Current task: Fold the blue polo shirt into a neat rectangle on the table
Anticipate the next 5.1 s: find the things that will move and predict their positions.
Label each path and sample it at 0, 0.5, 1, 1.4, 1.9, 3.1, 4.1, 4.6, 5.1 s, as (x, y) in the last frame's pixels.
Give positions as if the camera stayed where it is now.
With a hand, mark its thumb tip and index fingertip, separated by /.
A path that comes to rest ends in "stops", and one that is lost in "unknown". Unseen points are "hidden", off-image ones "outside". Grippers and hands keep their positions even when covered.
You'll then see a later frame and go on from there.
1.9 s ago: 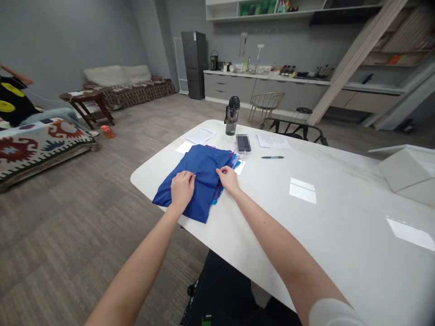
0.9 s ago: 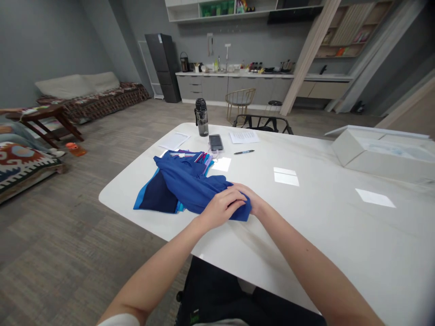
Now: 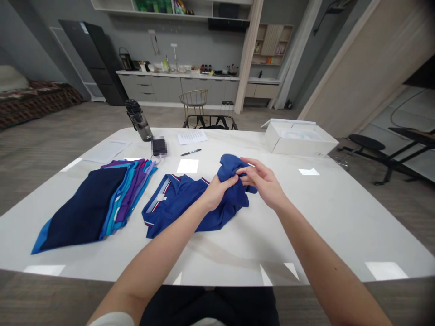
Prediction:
blue polo shirt: (209, 201) (204, 195) (226, 218) (216, 222) (239, 223) (232, 221) (223, 220) (226, 206) (226, 203)
left hand: (239, 175)/(241, 169) (198, 181)/(205, 166) (237, 206)/(241, 201) (180, 201)/(179, 197) (225, 183)/(231, 182) (182, 180)/(179, 182) (173, 182)/(177, 175) (160, 181)/(158, 167) (196, 164)/(200, 160)
right hand: (246, 168)/(241, 160) (244, 172)/(245, 176) (300, 231)/(309, 236) (211, 191)/(208, 191) (236, 186)/(236, 182) (217, 180)/(218, 180) (247, 180)/(246, 180) unknown

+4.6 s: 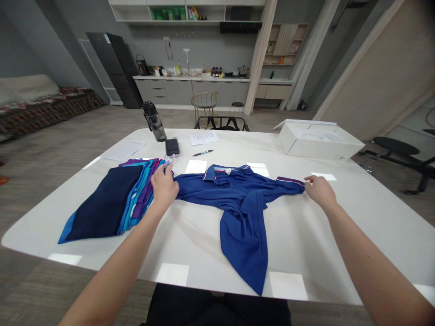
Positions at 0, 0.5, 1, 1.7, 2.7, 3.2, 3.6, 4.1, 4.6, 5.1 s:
blue polo shirt: (239, 208) (239, 206) (237, 192) (234, 188) (236, 206) (236, 206) (238, 227) (237, 218) (240, 216) (242, 218)
left hand: (174, 180)/(172, 166) (208, 165)/(212, 161) (229, 162)/(229, 152) (191, 204)/(197, 198) (190, 276)/(201, 258) (187, 263)/(179, 254) outside/(186, 315) (216, 213)/(215, 198) (209, 173)/(207, 167) (193, 168)/(188, 165)

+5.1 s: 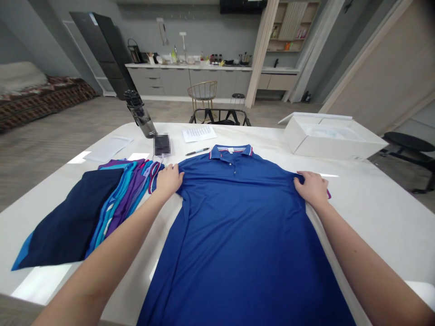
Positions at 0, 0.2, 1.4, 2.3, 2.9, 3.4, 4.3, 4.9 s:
blue polo shirt: (241, 231) (241, 226) (249, 213) (252, 221) (252, 222) (233, 218) (231, 209) (228, 205)
left hand: (184, 171)/(179, 167) (204, 160)/(204, 156) (255, 146)/(252, 146) (262, 155)/(267, 153) (270, 163)/(269, 157) (180, 162)/(181, 159) (182, 159)/(180, 160) (179, 154)/(179, 153)
right hand: (295, 176)/(296, 172) (271, 162)/(274, 161) (299, 173)/(305, 177) (308, 169)/(305, 164) (284, 161)/(296, 159) (208, 161)/(204, 158) (201, 150)/(203, 151) (201, 145)/(200, 146)

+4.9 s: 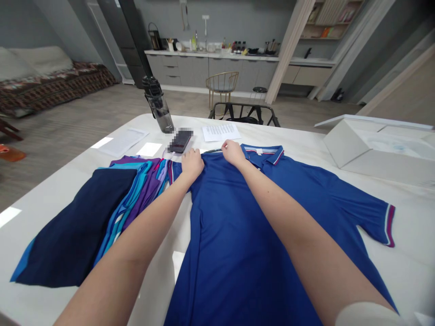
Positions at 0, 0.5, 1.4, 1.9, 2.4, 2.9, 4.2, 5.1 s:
blue polo shirt: (258, 231) (254, 231) (251, 240) (256, 243) stops
left hand: (199, 157)/(199, 154) (226, 154)/(225, 152) (228, 171)/(227, 163) (204, 210)/(208, 193) (198, 310)/(204, 272) outside (218, 237)/(214, 212) (217, 162)/(208, 154)
right hand: (225, 147)/(223, 148) (247, 152)/(255, 152) (265, 167)/(265, 161) (318, 225)/(322, 211) outside/(321, 293) outside (306, 266)/(304, 243) (304, 173)/(306, 169)

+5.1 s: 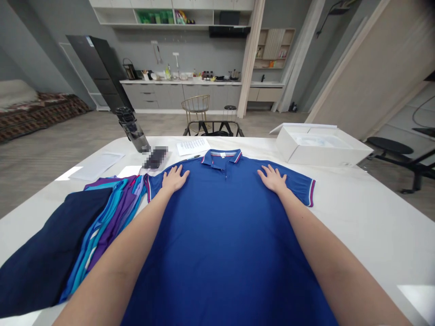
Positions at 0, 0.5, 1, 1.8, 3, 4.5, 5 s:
blue polo shirt: (226, 231) (226, 231) (235, 226) (240, 219) (218, 228) (212, 257) (209, 276)
left hand: (189, 171)/(182, 166) (198, 174)/(190, 167) (237, 174)/(241, 171) (266, 161)/(265, 161) (215, 172)/(209, 178) (261, 259)/(262, 252) (288, 309)/(288, 298)
right hand: (258, 170)/(262, 166) (270, 174)/(275, 171) (300, 176)/(300, 174) (304, 177)/(308, 181) (242, 162)/(243, 161) (293, 302)/(291, 301) outside

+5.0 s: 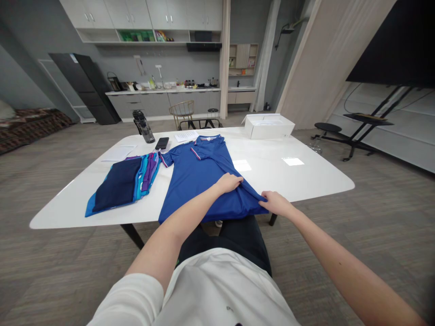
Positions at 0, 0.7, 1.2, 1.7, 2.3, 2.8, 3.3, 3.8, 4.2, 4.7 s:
left hand: (240, 182)/(242, 183) (219, 202)/(220, 199) (215, 193)/(216, 191) (212, 178)/(213, 177) (203, 170)/(203, 169) (173, 150)/(175, 148) (169, 150)/(167, 152) (173, 147)/(169, 150) (193, 132)/(192, 135) (197, 142)/(198, 141)
right hand: (261, 202)/(262, 201) (226, 215)/(225, 215) (236, 190)/(235, 188) (217, 178)/(217, 177) (211, 168)/(211, 167) (194, 150)/(193, 152) (182, 145)/(180, 144) (184, 141)/(183, 141) (195, 135)/(195, 134) (212, 153)/(218, 154)

